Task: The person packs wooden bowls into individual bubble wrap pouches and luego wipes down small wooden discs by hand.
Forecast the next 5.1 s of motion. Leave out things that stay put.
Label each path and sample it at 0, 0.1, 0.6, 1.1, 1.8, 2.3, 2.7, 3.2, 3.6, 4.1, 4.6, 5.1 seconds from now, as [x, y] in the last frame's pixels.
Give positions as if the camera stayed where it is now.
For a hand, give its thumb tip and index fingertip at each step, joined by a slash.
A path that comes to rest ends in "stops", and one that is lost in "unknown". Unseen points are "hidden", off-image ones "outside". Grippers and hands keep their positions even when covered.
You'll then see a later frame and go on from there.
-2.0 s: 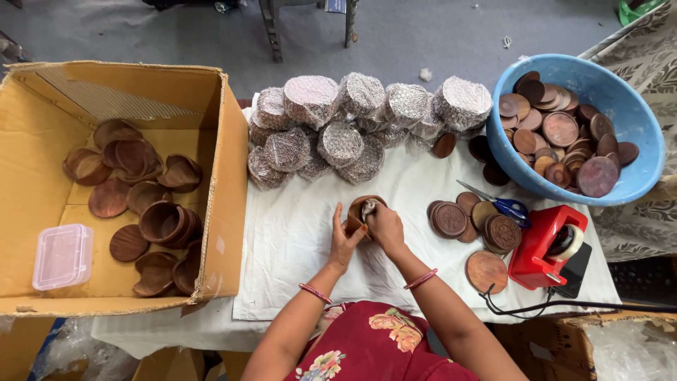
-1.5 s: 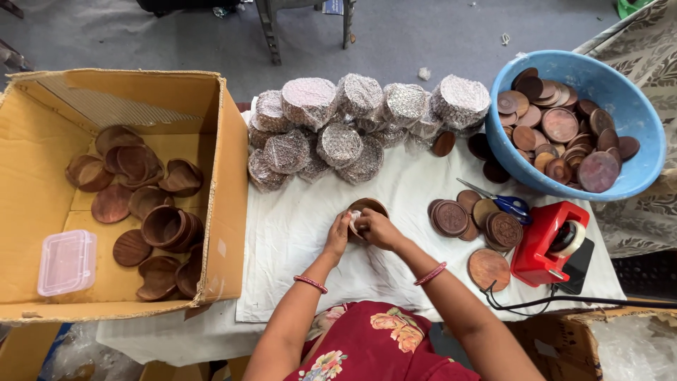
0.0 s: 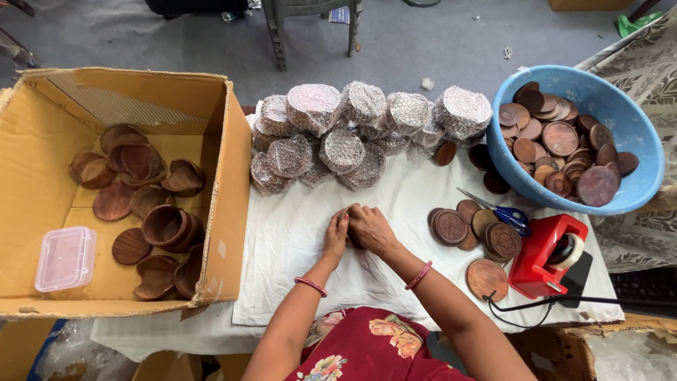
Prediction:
small white wiping cloth: hidden hidden [355, 232] [352, 229] [360, 215] [358, 238] [346, 219] [362, 216] [349, 223] [358, 213] [354, 222] [368, 206]
left hand: [346, 216]/[347, 210] [343, 212]/[353, 205] [349, 217]/[347, 210] [344, 214]/[351, 209] [347, 219]/[349, 211] [352, 226]/[347, 212] [330, 211]/[344, 207] [342, 217]/[345, 210] [333, 219]/[338, 213] [340, 218]/[349, 216] [334, 217]/[343, 214] [350, 237]/[348, 215]
right hand: [356, 227]/[355, 219] [352, 234]/[352, 229] [361, 234]/[365, 232] [352, 236]/[348, 216] [360, 247]/[358, 228] [353, 234]/[352, 227] [356, 242]/[342, 232] [359, 228]/[361, 224] [355, 217]/[356, 208] [360, 227]/[357, 218] [355, 222]/[354, 220] [363, 214]/[366, 206]

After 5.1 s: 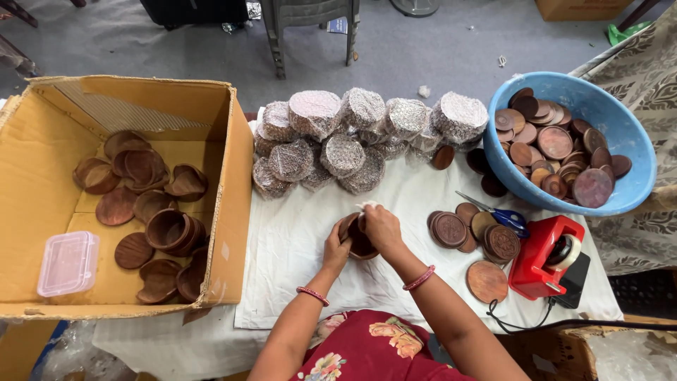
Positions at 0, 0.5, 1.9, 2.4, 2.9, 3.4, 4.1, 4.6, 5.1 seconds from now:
round wooden bowl: [360, 236] [359, 235] [384, 236] [399, 249] [404, 250] [410, 246] [411, 245] [406, 246] [410, 240]
small white wiping cloth: [367, 207] [366, 204] [395, 212] [397, 217] [405, 216] [411, 215] [416, 217] [409, 216] [410, 215]
left hand: [350, 239]/[348, 217] [347, 238]/[345, 216] [386, 252]/[378, 218] [390, 253]/[382, 227] [391, 246]/[391, 228] [395, 241]/[399, 220] [398, 236]/[404, 219] [398, 242]/[392, 227] [403, 237]/[397, 221]
right hand: [362, 216]/[366, 208] [364, 215]/[364, 210] [397, 223]/[398, 206] [407, 232]/[400, 217] [414, 228]/[404, 217] [421, 231]/[417, 213] [424, 234]/[417, 215] [415, 232]/[408, 214] [415, 226]/[408, 212]

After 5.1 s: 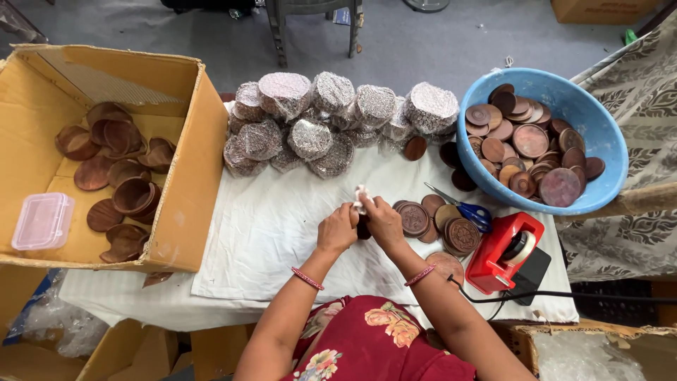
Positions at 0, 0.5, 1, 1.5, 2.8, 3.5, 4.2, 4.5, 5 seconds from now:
round wooden bowl: [361, 224] [354, 219] [336, 210] [329, 213] [325, 204] [322, 215] [323, 202] [318, 205] [315, 206]
small white wiping cloth: [361, 199] [364, 213] [327, 203] hidden [329, 204] [326, 198] [316, 199] [310, 193] [318, 197]
left hand: [354, 221]/[351, 204] [341, 214]/[340, 204] [324, 198]/[325, 194] [325, 205]/[317, 196] [319, 202]/[319, 194] [311, 195]/[316, 207] [309, 200]/[310, 199] stops
right hand: [365, 210]/[359, 196] [360, 213]/[366, 198] [325, 209]/[323, 202] [331, 218]/[331, 211] [323, 207]/[336, 204] [314, 219]/[313, 213] [316, 209]/[319, 194] [315, 212]/[310, 202] [315, 210]/[325, 202]

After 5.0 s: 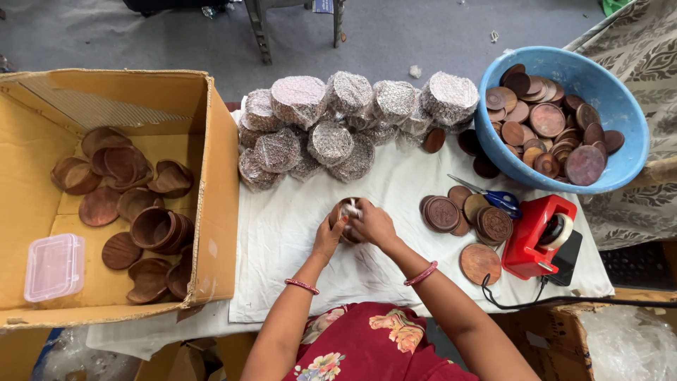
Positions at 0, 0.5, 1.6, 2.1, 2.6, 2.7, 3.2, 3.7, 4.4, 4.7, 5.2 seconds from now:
round wooden bowl: [350, 220] [351, 219] [349, 217] [356, 221] [366, 214] [358, 212] [349, 225] [354, 221] [343, 220] [352, 213] [346, 219]
small white wiping cloth: [350, 210] [349, 220] [345, 220] [361, 240] [400, 199] [394, 196] [343, 210] [329, 216] [333, 204] [324, 216] [347, 196]
left hand: [346, 217]/[344, 210] [341, 210]/[343, 212] [339, 211]/[341, 213] [350, 220]/[339, 205] [365, 234]/[359, 228] [345, 211]/[351, 208] [329, 212]/[344, 209] [330, 215]/[344, 209] [315, 210]/[338, 208] [305, 208]/[338, 206] [312, 209]/[341, 207]
right hand: [351, 224]/[358, 213] [357, 236]/[356, 235] [358, 233]/[350, 235] [358, 233]/[359, 226] [400, 190]/[399, 183] [397, 186]/[402, 184] [345, 220]/[347, 200] [330, 226]/[331, 207] [338, 209]/[339, 194] [326, 227]/[325, 212] [347, 196]/[354, 194]

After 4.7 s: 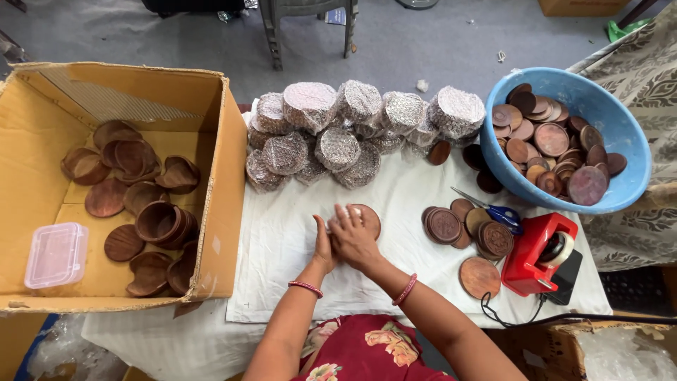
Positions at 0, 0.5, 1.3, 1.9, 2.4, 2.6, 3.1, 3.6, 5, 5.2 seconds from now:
round wooden bowl: [359, 224] [352, 230] [350, 232] [356, 232] [348, 241] [352, 234] stops
small white wiping cloth: [331, 225] [354, 207] [340, 207] [367, 228] [331, 226] [353, 209] [338, 214] [361, 212] [364, 227] [349, 209]
left hand: [312, 216]/[344, 216] [319, 218]/[347, 217] [329, 217]/[345, 219] [332, 220]/[346, 220] [334, 225]/[343, 220] [331, 222]/[341, 219] [319, 219]/[341, 221] [319, 218]/[346, 219] [327, 219]/[341, 218] [327, 219]/[342, 217]
right hand: [332, 236]/[332, 221] [355, 207]/[361, 206] [341, 215]/[346, 198] [366, 240]/[370, 220] [333, 233]/[332, 215] [353, 214]/[356, 201] [342, 220]/[344, 204] [360, 223]/[364, 203] [363, 229]/[372, 213] [349, 212]/[353, 205]

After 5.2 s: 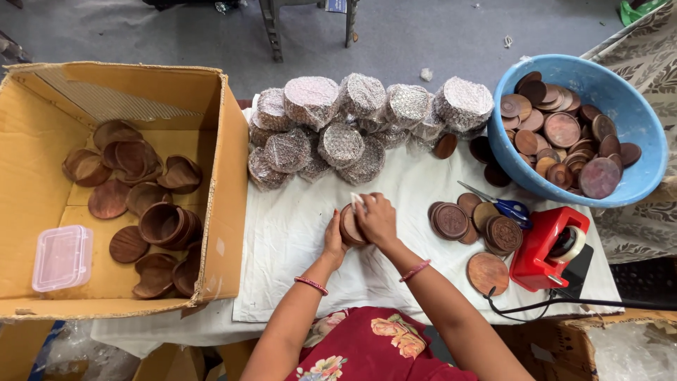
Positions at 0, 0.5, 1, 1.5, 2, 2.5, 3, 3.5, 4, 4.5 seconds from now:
round wooden bowl: [357, 224] [364, 220] [359, 225] [363, 228] [373, 216] [370, 203] [374, 221] [372, 214] [362, 214] [364, 207]
small white wiping cloth: [358, 201] [359, 200] [360, 200] [373, 207] [372, 184] [371, 204] [375, 190] [387, 184] [363, 196] hidden
left hand: [334, 211]/[349, 209] [309, 212]/[350, 210] [345, 215]/[352, 211] [343, 210]/[360, 213] [393, 228]/[381, 213] [343, 194]/[373, 187] [357, 194]/[361, 212] [362, 209]/[347, 194] [349, 193]/[348, 186] [352, 193]/[349, 170]
right hand: [357, 204]/[361, 196] [344, 248]/[340, 235] [359, 202]/[359, 196] [372, 209]/[376, 201] [375, 181]/[372, 182] [369, 216]/[376, 197] [378, 189]/[371, 189] [399, 177]/[405, 179] [354, 240]/[351, 203] [356, 227]/[352, 203]

